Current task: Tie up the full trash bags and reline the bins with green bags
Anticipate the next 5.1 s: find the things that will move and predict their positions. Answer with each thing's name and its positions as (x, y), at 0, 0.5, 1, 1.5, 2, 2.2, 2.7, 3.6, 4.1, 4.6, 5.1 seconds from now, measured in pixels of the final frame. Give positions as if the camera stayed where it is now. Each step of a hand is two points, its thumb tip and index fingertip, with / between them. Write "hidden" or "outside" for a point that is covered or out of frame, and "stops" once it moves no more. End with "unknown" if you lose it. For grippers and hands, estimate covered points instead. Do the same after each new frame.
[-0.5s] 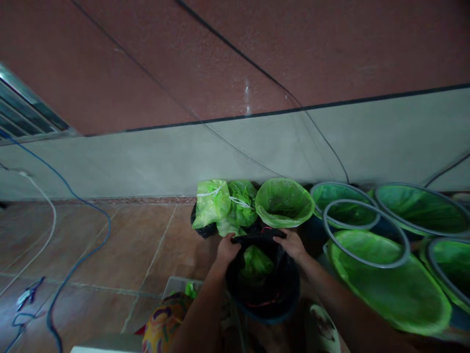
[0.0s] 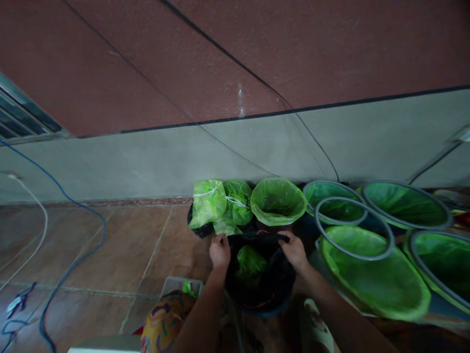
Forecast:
black trash bag with red drawstring: (259, 267) (256, 269) (262, 271) (268, 280) (265, 277) (263, 277) (265, 276) (265, 275) (266, 275) (266, 272) (270, 276)
left hand: (223, 239)/(224, 235) (261, 314)/(263, 304) (263, 304)/(267, 306) (260, 257)/(261, 263) (259, 242)/(263, 243) (250, 247)/(254, 246) (257, 237)/(259, 237) (255, 263)/(259, 241) (262, 244)/(264, 249) (249, 238)/(250, 240) (268, 256)/(276, 253)
right hand: (279, 241)/(276, 234) (264, 230)/(260, 232) (266, 226)/(262, 230) (267, 235)/(259, 231) (256, 250)/(261, 255) (261, 247)/(264, 252) (264, 255)/(252, 238) (255, 235)/(257, 246) (255, 231)/(257, 241) (274, 230)/(264, 227) (249, 232)/(238, 226)

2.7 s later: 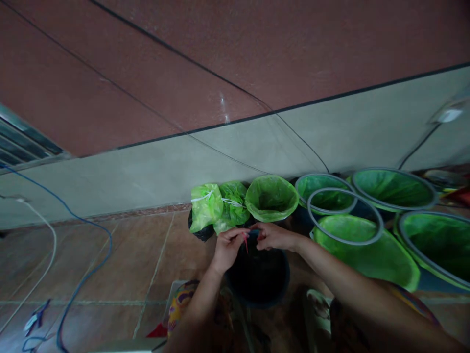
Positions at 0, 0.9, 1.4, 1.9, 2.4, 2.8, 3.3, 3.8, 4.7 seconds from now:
left hand: (247, 233)/(250, 233) (249, 258)/(253, 237) (255, 240)/(258, 244) (244, 235)/(245, 238) (262, 251)/(270, 247) (257, 240)/(262, 249) (253, 242)/(252, 241) (254, 247)/(260, 246) (247, 239)/(252, 242)
right hand: (257, 250)/(246, 235) (247, 231)/(250, 241) (246, 228)/(249, 237) (260, 225)/(252, 224) (237, 229)/(229, 225) (255, 236)/(254, 235) (265, 251)/(269, 255) (263, 239)/(248, 239) (254, 233)/(251, 235)

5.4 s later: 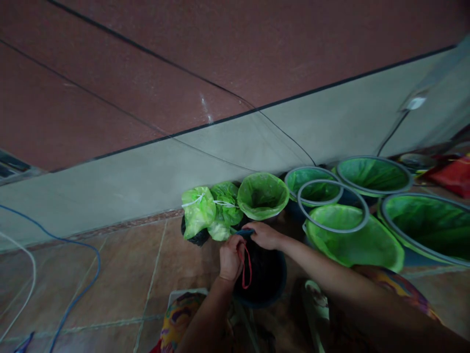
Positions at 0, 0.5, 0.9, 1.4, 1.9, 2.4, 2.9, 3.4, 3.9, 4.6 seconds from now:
left hand: (240, 244)/(246, 246) (241, 248)/(245, 248) (242, 243)/(244, 248) (245, 246)/(245, 250) (242, 248)/(242, 254) (238, 254)/(242, 260) (240, 235)/(237, 247) (248, 246)/(250, 247) (246, 247)/(250, 249) (243, 250)/(244, 247)
right hand: (251, 237)/(241, 232) (248, 244)/(246, 247) (248, 243)/(243, 246) (243, 234)/(241, 230) (251, 236)/(248, 234) (267, 235)/(265, 239) (253, 235)/(253, 240) (241, 239)/(241, 243) (252, 244)/(247, 249) (251, 244)/(248, 246)

